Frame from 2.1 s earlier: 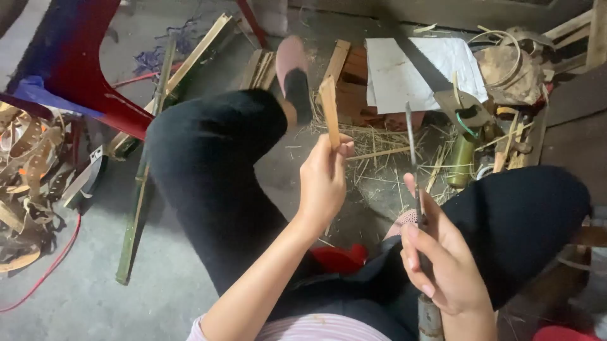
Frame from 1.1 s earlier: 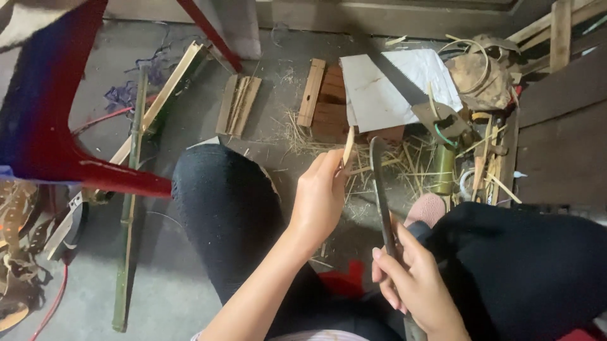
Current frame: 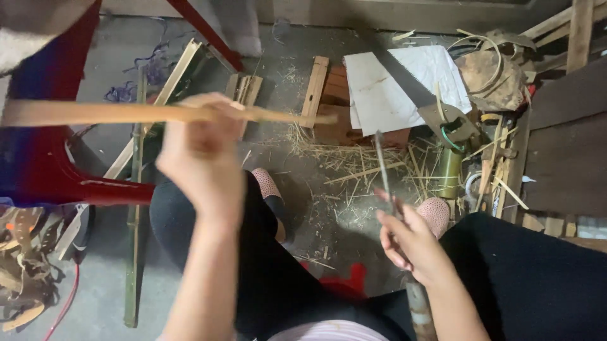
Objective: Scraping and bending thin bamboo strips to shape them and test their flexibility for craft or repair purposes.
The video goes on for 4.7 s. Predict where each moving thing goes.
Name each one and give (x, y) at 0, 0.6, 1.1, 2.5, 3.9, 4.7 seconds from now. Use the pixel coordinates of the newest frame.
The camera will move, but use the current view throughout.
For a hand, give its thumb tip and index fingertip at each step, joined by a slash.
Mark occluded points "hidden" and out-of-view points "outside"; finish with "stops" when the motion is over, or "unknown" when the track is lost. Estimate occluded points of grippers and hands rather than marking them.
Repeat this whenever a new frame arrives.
thin pale bamboo strip: (194, 114) (322, 122) (389, 117) (382, 212) (414, 169) (389, 198)
curved knife with long handle: (400, 242) (362, 239) (369, 265) stops
left hand: (228, 104)/(227, 103) (180, 91)/(170, 81) (257, 110)/(248, 90) (220, 178)/(210, 159) (259, 164)/(262, 161) (326, 183)/(355, 186)
right hand: (380, 215)/(375, 194) (338, 218)/(354, 210) (497, 129)/(469, 132) (501, 201)/(529, 206) (421, 205)/(418, 171) (401, 200)/(384, 194)

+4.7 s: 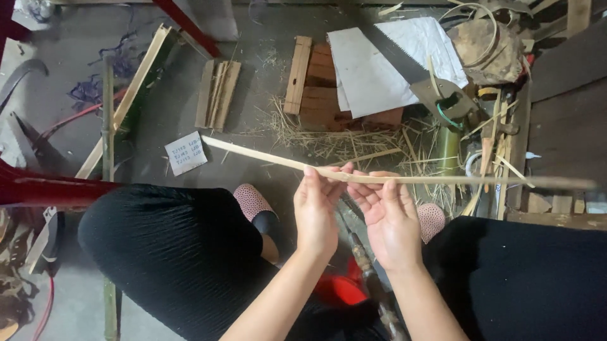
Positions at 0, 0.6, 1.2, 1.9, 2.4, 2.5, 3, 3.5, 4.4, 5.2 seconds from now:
thin pale bamboo strip: (379, 179) (376, 176) (384, 184) (378, 180) (175, 82) (236, 97) (360, 172) (323, 214) (331, 213) (327, 205)
left hand: (306, 166)/(341, 168) (308, 167)/(342, 168) (334, 173)/(357, 174) (350, 173)/(352, 154) (119, 54)/(144, 43) (196, 43)/(222, 52) (370, 158)/(388, 166) (324, 216)/(327, 240) (335, 219)/(339, 196) (325, 210)/(326, 192)
right hand: (394, 180)/(374, 175) (394, 177)/(371, 170) (361, 181)/(351, 172) (332, 190)/(330, 174) (361, 197)/(355, 184) (380, 184)/(377, 174) (417, 180)/(393, 175) (365, 201)/(357, 210) (338, 202)/(340, 215) (366, 192)/(363, 184)

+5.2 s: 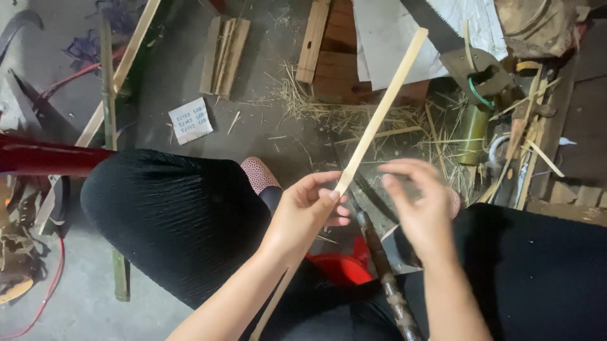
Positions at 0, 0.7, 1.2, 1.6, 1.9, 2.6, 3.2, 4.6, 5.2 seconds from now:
thin pale bamboo strip: (341, 188) (348, 191) (346, 189) (340, 182) (338, 188) (357, 203) (358, 201) (379, 197) (361, 169)
left hand: (340, 194)/(341, 174) (348, 195)/(348, 176) (346, 194)/(348, 181) (345, 195)/(343, 178) (333, 192)/(348, 187) (353, 207)/(362, 216) (357, 207)/(364, 217) (398, 294)/(396, 270) (388, 167)/(375, 185)
right hand: (386, 177)/(384, 167) (373, 183)/(372, 197) (357, 186)/(361, 187) (386, 175)/(381, 180) (371, 182)/(378, 162) (373, 180)/(376, 150) (362, 187)/(374, 159) (434, 165)/(425, 188) (396, 165)/(405, 201)

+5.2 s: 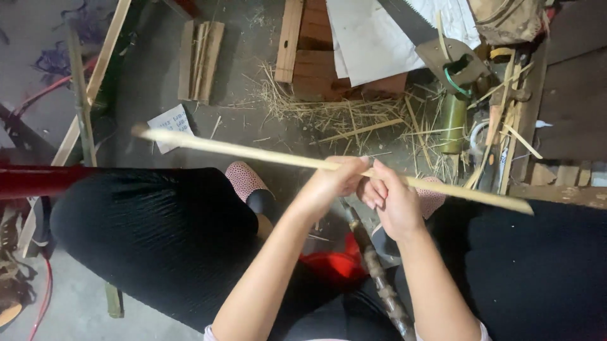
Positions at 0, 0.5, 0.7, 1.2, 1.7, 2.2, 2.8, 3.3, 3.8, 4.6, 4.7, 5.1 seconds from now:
thin pale bamboo strip: (341, 168) (347, 163) (348, 168) (354, 166) (363, 170) (360, 170) (356, 165) (351, 167) (371, 167) (359, 165) (368, 168) (392, 174)
left hand: (367, 164)/(355, 183) (360, 153)/(365, 172) (360, 159)/(365, 181) (367, 158)/(370, 182) (372, 161)/(376, 183) (370, 163)/(372, 185) (354, 148)/(355, 179) (362, 154)/(362, 179) (336, 148)/(351, 175) (294, 138)/(297, 134) (296, 143)/(301, 138) (346, 160)/(357, 160)
right hand: (376, 161)/(387, 196) (369, 151)/(361, 165) (370, 156)/(362, 168) (377, 158)/(367, 170) (378, 154)/(367, 174) (372, 155)/(362, 176) (394, 155)/(382, 189) (396, 153)/(382, 186) (418, 163)/(441, 139) (412, 152)/(412, 141) (447, 155)/(421, 137) (451, 167)/(415, 144)

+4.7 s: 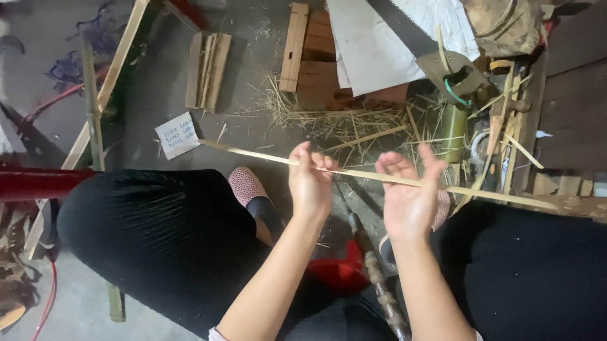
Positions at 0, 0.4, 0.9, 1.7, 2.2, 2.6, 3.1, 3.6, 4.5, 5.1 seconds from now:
thin pale bamboo strip: (370, 175) (394, 181) (331, 150) (331, 127) (392, 143) (438, 168) (419, 181) (418, 179) (419, 163) (415, 177)
left hand: (299, 150)/(305, 145) (349, 167)/(360, 167) (319, 143)/(328, 133) (338, 152)/(350, 119) (349, 151)/(364, 139) (359, 171)/(358, 181) (365, 164)/(367, 192) (360, 168)/(364, 186) (335, 153)/(343, 178) (328, 153)/(330, 179)
right hand: (448, 163)/(422, 145) (452, 175)/(416, 152) (396, 162)/(365, 173) (410, 162)/(402, 155) (399, 164)/(394, 164) (433, 156)/(421, 151) (376, 164)/(369, 186) (369, 168)/(366, 189) (405, 156)/(386, 185) (449, 166)/(468, 144)

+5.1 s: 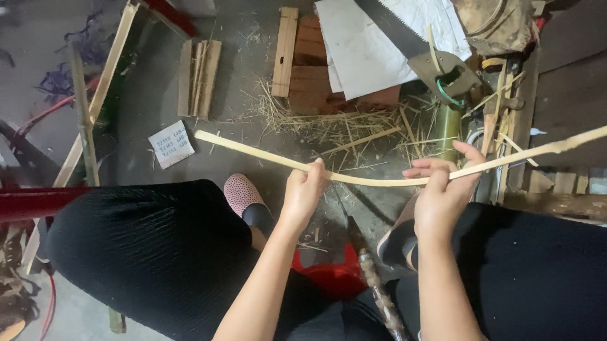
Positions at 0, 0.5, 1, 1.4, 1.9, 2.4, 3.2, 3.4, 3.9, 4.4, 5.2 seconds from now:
thin pale bamboo strip: (408, 182) (414, 172) (385, 189) (400, 248) (375, 267) (390, 224) (310, 142) (329, 153) (304, 127) (324, 97) (323, 112)
left hand: (320, 159)/(323, 186) (217, 161)/(243, 146) (176, 159)/(198, 163) (221, 164)/(236, 201) (253, 169)/(256, 208) (146, 141)/(185, 165) (447, 214)/(440, 204) (445, 216)/(411, 203) (369, 148)/(346, 142) (372, 102)/(340, 102) (376, 106)/(357, 108)
right hand: (441, 170)/(460, 147) (467, 165)/(470, 157) (524, 178)/(522, 166) (502, 160)/(502, 133) (441, 172)/(430, 143) (544, 151)/(545, 140) (489, 186)/(427, 199) (437, 194)/(425, 211) (435, 185)/(451, 155) (409, 120)/(432, 132) (406, 113)/(430, 120)

